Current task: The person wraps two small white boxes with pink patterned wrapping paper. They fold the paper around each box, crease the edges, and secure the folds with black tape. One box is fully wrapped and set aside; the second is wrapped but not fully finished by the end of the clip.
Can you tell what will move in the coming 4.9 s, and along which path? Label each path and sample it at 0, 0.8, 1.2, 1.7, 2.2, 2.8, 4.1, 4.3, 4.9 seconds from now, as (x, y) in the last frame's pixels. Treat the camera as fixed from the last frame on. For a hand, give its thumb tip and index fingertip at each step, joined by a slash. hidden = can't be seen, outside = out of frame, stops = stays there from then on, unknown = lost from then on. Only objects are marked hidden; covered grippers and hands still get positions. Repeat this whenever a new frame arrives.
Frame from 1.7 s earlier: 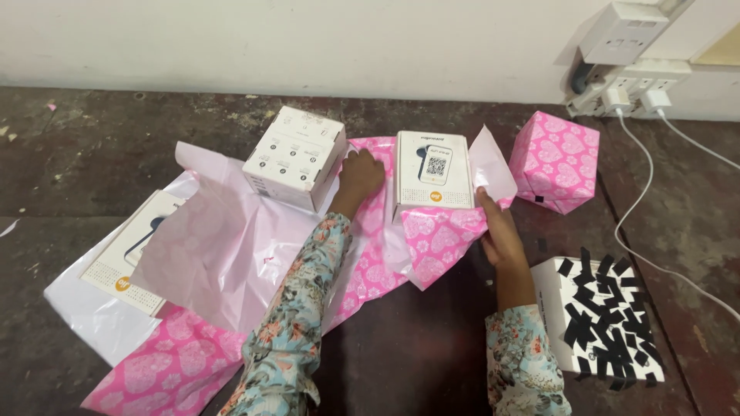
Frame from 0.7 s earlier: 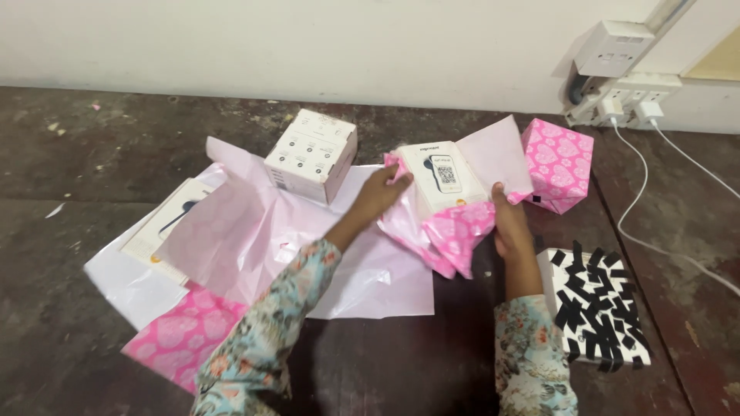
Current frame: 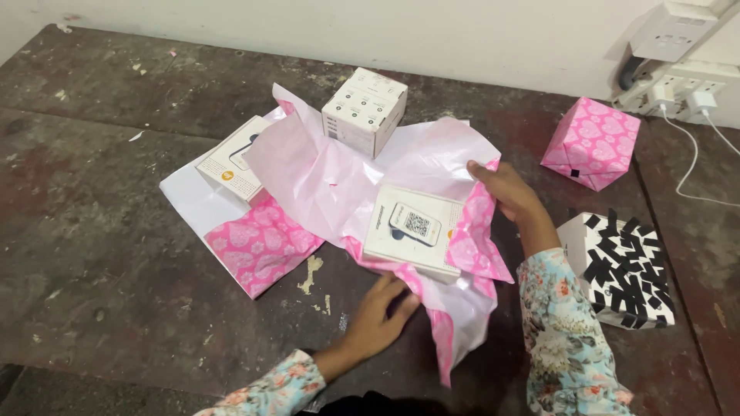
white box with phone and QR code picture: (413, 231) (426, 238) (468, 229) (432, 235) (434, 243) (436, 242) (433, 228) (428, 228) (429, 221)
pink heart-patterned wrapping sheet: (437, 237) (435, 264) (426, 251) (411, 245) (411, 244) (422, 235) (429, 238) (424, 235) (422, 232)
left hand: (417, 299)/(414, 287) (377, 206)/(371, 197) (341, 217)/(337, 217) (342, 221)/(334, 219) (347, 220)/(339, 197) (371, 314)/(378, 301) (383, 214)/(389, 207) (377, 205)/(388, 212) (387, 237)/(380, 222)
right hand: (467, 162)/(461, 160) (428, 280)/(405, 200) (466, 274)/(442, 194) (434, 281)/(406, 206) (438, 299)/(424, 240) (508, 341)/(499, 326) (491, 285)/(496, 264) (488, 287)/(491, 269) (506, 242)/(513, 238)

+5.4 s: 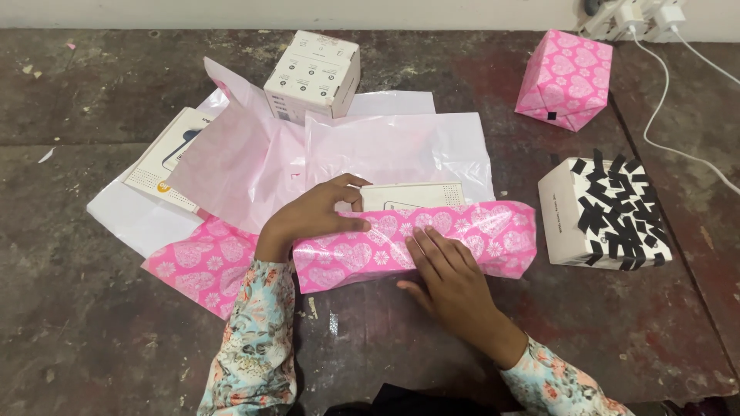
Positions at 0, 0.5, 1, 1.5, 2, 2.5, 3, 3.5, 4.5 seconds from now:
white box with phone and QR code picture: (413, 208) (413, 210) (411, 209) (409, 210) (412, 199) (414, 203) (410, 201) (412, 197) (420, 192)
pink heart-patterned wrapping sheet: (407, 217) (407, 217) (407, 216) (399, 216) (405, 210) (405, 213) (404, 211) (407, 205) (415, 204)
left hand: (367, 228)/(352, 217) (366, 224)/(348, 219) (396, 262)/(418, 229) (391, 253)/(406, 222) (429, 263)/(409, 219) (431, 264)/(410, 219) (430, 263)/(411, 219) (416, 262)/(413, 215) (394, 119)/(386, 110)
right hand: (401, 282)/(410, 238) (391, 298)/(397, 232) (408, 295)/(403, 238) (430, 262)/(423, 211) (529, 199)/(494, 206) (537, 225)/(519, 229) (511, 211)/(521, 218) (416, 256)/(413, 222) (392, 271)/(400, 222)

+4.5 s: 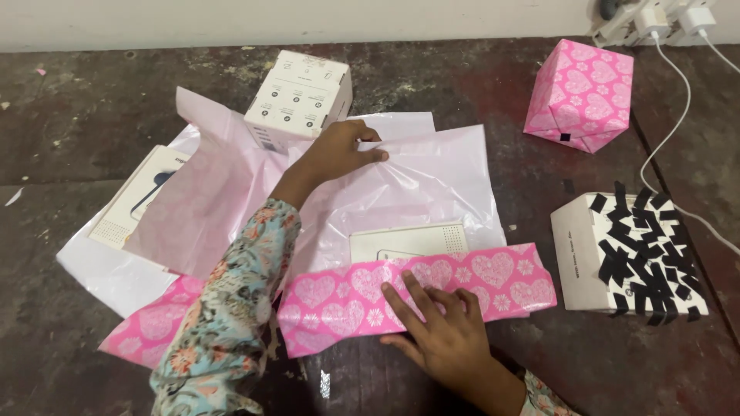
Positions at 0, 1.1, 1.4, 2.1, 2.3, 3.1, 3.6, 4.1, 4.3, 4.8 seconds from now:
white box with phone and QR code picture: (409, 250) (433, 274) (436, 266) hidden hidden hidden hidden hidden hidden hidden
pink heart-patterned wrapping sheet: (407, 257) (419, 290) (418, 281) (413, 282) (408, 282) (412, 292) (409, 298) (413, 284) (413, 285) (412, 291)
left hand: (383, 158)/(375, 146) (393, 292)/(402, 280) (393, 300)/(401, 284) (419, 340)/(404, 291) (414, 340)/(402, 289) (417, 340)/(403, 290) (314, 250)/(328, 211) (293, 221)/(309, 214) (279, 239)/(287, 231) (296, 282)/(279, 232)
right hand: (381, 339)/(388, 285) (385, 346)/(392, 298) (386, 342)/(394, 297) (475, 215)/(460, 195) (515, 248)/(514, 237) (433, 327)/(431, 303) (390, 338)/(404, 291) (393, 336)/(405, 287) (391, 337)/(404, 288) (390, 342)/(402, 294)

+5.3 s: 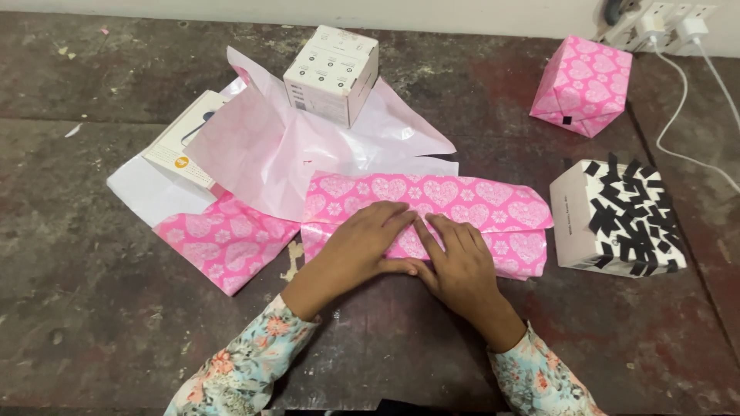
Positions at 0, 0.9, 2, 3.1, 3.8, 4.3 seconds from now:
pink heart-patterned wrapping sheet: (424, 222) (426, 218) (430, 213) (433, 211) (438, 206) (438, 205)
left hand: (416, 272)/(415, 210) (418, 263)/(410, 197) (425, 258)/(424, 198) (424, 253)/(419, 205) (426, 248)/(431, 200) (425, 247)/(431, 196)
right hand: (405, 262)/(418, 218) (427, 264)/(446, 219) (431, 263)/(448, 218) (432, 259)/(446, 216) (594, 248)/(613, 235) (611, 251)/(623, 240)

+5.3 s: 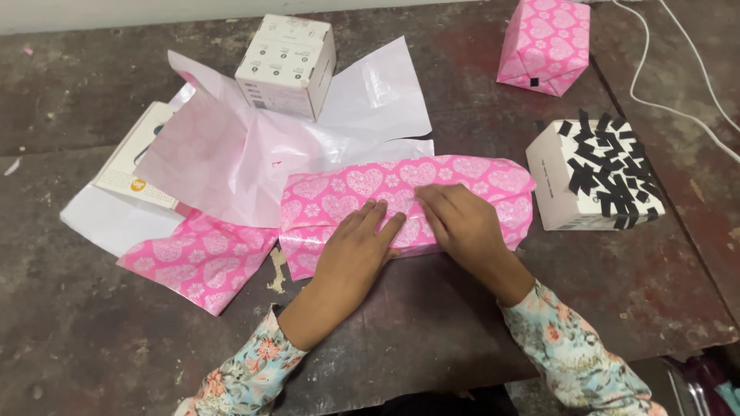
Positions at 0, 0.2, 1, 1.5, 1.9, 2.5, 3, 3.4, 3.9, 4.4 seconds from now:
white box with phone and QR code picture: hidden hidden hidden hidden hidden hidden (395, 188) (396, 207) (399, 197) (406, 190)
pink heart-patterned wrapping sheet: (407, 210) (407, 210) (407, 208) (409, 210) (410, 217) (458, 147) (400, 210) (401, 223) (402, 212) (411, 209)
strip of black tape: (449, 206) (411, 206) (415, 210) (420, 220) (418, 219) (434, 209) hidden hidden hidden (409, 251)
left hand: (398, 252)/(400, 211) (399, 253)/(399, 209) (400, 257)/(409, 201) (410, 257)/(411, 202) (418, 192)/(403, 162) (408, 211)/(367, 159) (378, 258)/(312, 208) (397, 294)/(349, 203) (423, 252)/(422, 197) (402, 207)/(407, 201)
right hand: (423, 204)/(418, 190) (430, 219)/(420, 205) (441, 238)/(418, 213) (465, 257)/(436, 235) (425, 295)/(416, 262) (442, 239)/(449, 208) (424, 257)/(432, 227) (466, 246)/(481, 172) (446, 225)/(453, 205) (447, 237)/(462, 184)

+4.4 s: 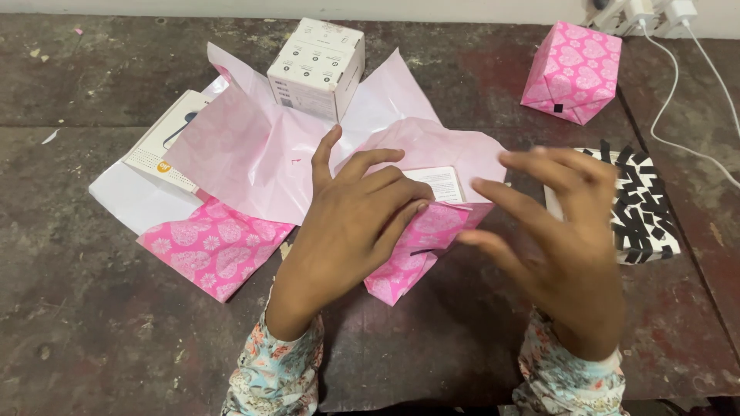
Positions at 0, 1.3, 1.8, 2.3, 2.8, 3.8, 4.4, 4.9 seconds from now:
pink heart-patterned wrapping sheet: (428, 210) (431, 203) (423, 200) (414, 201) (415, 198) (413, 203) stops
left hand: (420, 208)/(425, 202) (420, 175)/(420, 168) (408, 162)/(405, 166) (401, 163)/(400, 160) (390, 135)/(394, 126) (376, 153)/(356, 136) (367, 140)/(384, 140) (362, 144)/(389, 132)
right hand: (461, 240)/(481, 190) (408, 258)/(405, 235) (399, 262)/(405, 226) (363, 271)/(395, 195) (367, 269)/(390, 183) (382, 274)/(379, 174) (390, 287)/(367, 180) (388, 276)/(364, 179)

